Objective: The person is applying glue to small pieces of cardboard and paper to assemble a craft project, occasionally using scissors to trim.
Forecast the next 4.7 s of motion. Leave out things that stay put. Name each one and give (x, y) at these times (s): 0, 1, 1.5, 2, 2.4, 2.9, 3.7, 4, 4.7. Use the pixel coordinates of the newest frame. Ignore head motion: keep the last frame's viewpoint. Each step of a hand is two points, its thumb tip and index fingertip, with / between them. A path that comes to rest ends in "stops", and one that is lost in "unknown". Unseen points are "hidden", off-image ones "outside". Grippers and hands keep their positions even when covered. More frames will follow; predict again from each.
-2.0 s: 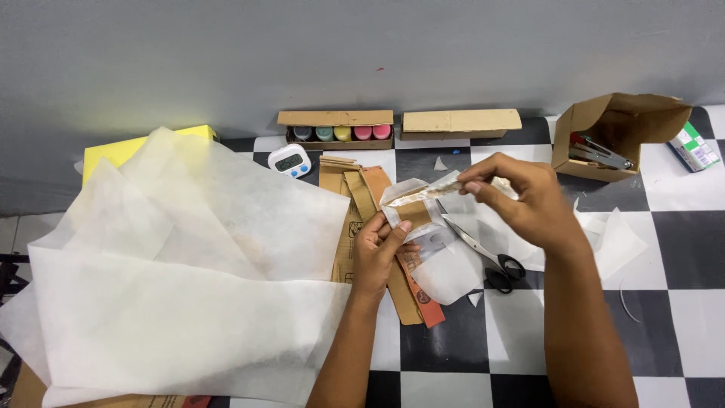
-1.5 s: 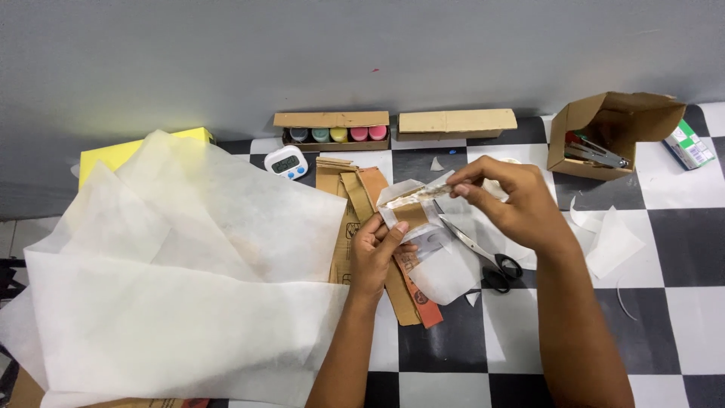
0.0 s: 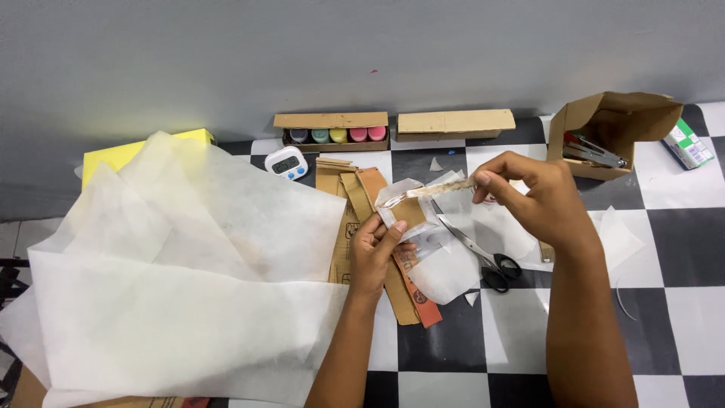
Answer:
flat wooden glue applicator stick: (436, 189) (437, 189) (441, 186) (451, 184) (453, 187) (429, 188) (428, 187) (431, 187) (437, 183)
right hand: (475, 176)/(469, 181) (474, 177)/(468, 181) (479, 177)/(475, 182) (484, 171)/(482, 186) (491, 173)/(484, 179) (482, 174)/(473, 163) (478, 172)/(469, 163) (479, 171)/(470, 163) (489, 168)/(481, 159)

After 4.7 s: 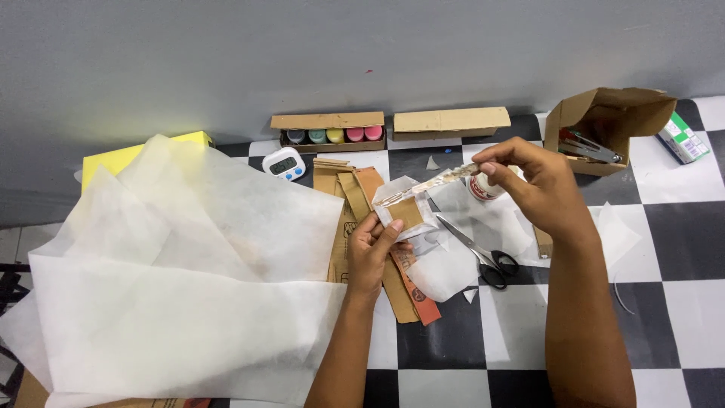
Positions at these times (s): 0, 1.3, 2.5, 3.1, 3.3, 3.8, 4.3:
flat wooden glue applicator stick: (433, 182) (418, 188) (426, 189) (427, 186) (424, 189) (423, 189) (437, 182)
right hand: (484, 167)/(476, 158) (446, 179)/(438, 171) (462, 173)/(454, 166) (470, 174)/(462, 168) (455, 177)/(446, 170) (454, 175)/(446, 170) (478, 170)/(469, 164)

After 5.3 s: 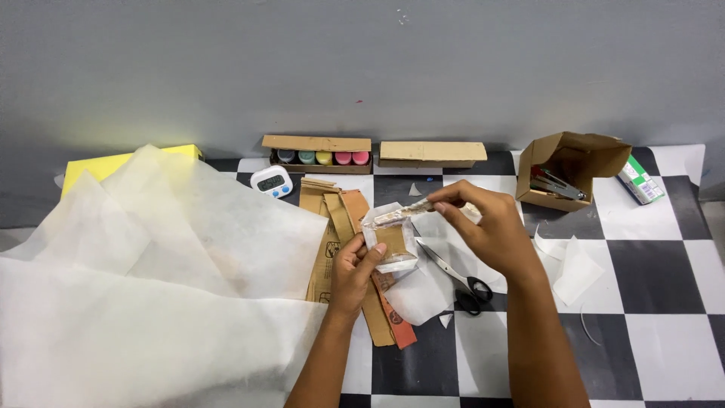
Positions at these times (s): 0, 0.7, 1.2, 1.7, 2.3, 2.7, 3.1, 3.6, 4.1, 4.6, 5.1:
cardboard square wrapped in white paper: (390, 237) (385, 233) (375, 233) (371, 231) (379, 225) (382, 226) (382, 222) (382, 225) (383, 227) (385, 227) (388, 240)
flat wooden glue applicator stick: (412, 210) (516, 189) (483, 197) (488, 204) stops
left hand: (384, 242)/(386, 234) (379, 242)/(380, 228) (374, 241)/(368, 227) (374, 238)/(366, 225) (392, 247)/(376, 224) (392, 246)/(381, 232) stops
right hand: (439, 204)/(430, 197) (552, 186)/(539, 180) (475, 204)/(472, 192) (399, 247)/(401, 238) (402, 239)/(407, 239) (401, 241)/(405, 245) (395, 244)/(404, 248) (395, 245)/(405, 251) (396, 244)/(401, 252) (398, 253)/(406, 254) (403, 244)/(410, 247)

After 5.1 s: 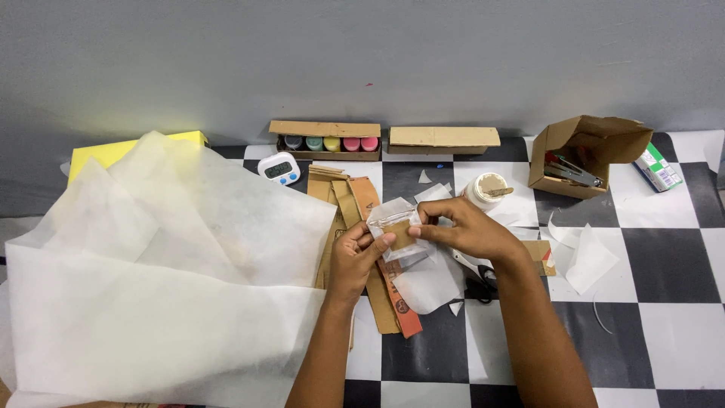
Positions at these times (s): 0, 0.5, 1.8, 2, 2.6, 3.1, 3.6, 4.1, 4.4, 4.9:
cardboard square wrapped in white paper: (397, 230) (401, 239) (380, 239) (380, 239) (386, 240) (397, 243) (400, 238) (405, 235) (405, 231) (400, 231)
left hand: (398, 231)/(392, 221) (402, 240)/(397, 237) (376, 221)/(380, 225) (379, 218)/(383, 220) (376, 226)/(381, 225) (388, 230)/(390, 224) (388, 229)/(387, 224) (385, 225)/(387, 222) (395, 234)/(391, 230) (394, 235)/(389, 233)
right hand: (411, 234)/(418, 237) (407, 239)/(402, 217) (386, 229)/(382, 229) (387, 230)/(383, 222) (397, 230)/(401, 229) (404, 232)/(405, 228) (399, 230)/(400, 224) (406, 220)/(406, 220) (407, 218)/(407, 219) (401, 227)/(405, 226)

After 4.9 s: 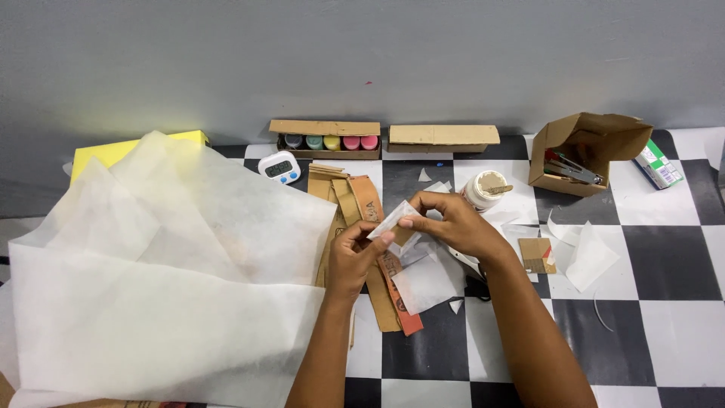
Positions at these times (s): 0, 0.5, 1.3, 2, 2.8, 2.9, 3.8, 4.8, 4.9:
cardboard square wrapped in white paper: (399, 229) (393, 239) (389, 231) (380, 226) (389, 214) (386, 213) (394, 226) (399, 228) (401, 227)
left hand: (392, 233)/(387, 231) (391, 226)/(387, 227) (385, 222)/(378, 226) (370, 213)/(364, 224) (354, 224)/(368, 203) (372, 223)/(371, 208) (389, 227)/(382, 220) (391, 231)/(389, 216) (391, 231)/(391, 219)
right hand: (399, 225)/(403, 224) (397, 232)/(397, 227) (403, 222)/(399, 206) (398, 232)/(395, 222) (411, 213)/(412, 206) (409, 214)/(408, 208) (406, 224)/(406, 199) (404, 214)/(409, 191) (406, 214)/(411, 187)

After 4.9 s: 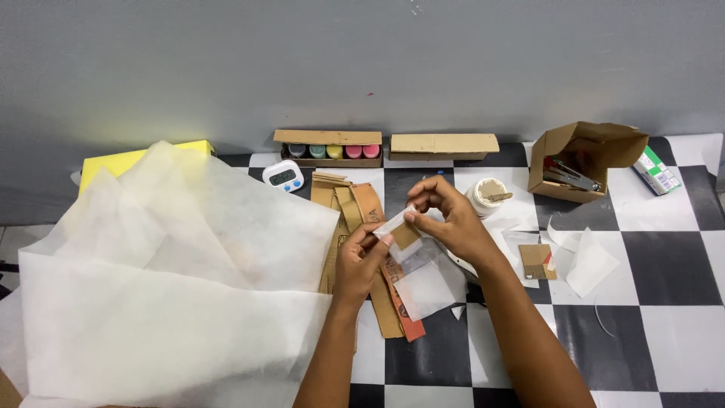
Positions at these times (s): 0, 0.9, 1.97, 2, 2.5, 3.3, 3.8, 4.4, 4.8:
cardboard square wrapped in white paper: (401, 233) (402, 242) (406, 244) (405, 244) (401, 240) (386, 231) (395, 226) (415, 248) (414, 248)
left hand: (391, 237)/(391, 225) (383, 229)/(385, 234) (397, 236)/(396, 236) (397, 236)/(396, 237) (390, 232)/(391, 235) (376, 222)/(378, 226) (386, 227)/(385, 234) (406, 250)/(401, 239) (406, 252)/(397, 223)
right hand: (406, 220)/(411, 194) (406, 226)/(408, 209) (405, 232)/(408, 212) (404, 232)/(408, 212) (404, 234)/(406, 213) (401, 249)/(395, 214) (406, 237)/(403, 215) (401, 242)/(403, 213) (410, 239)/(407, 213)

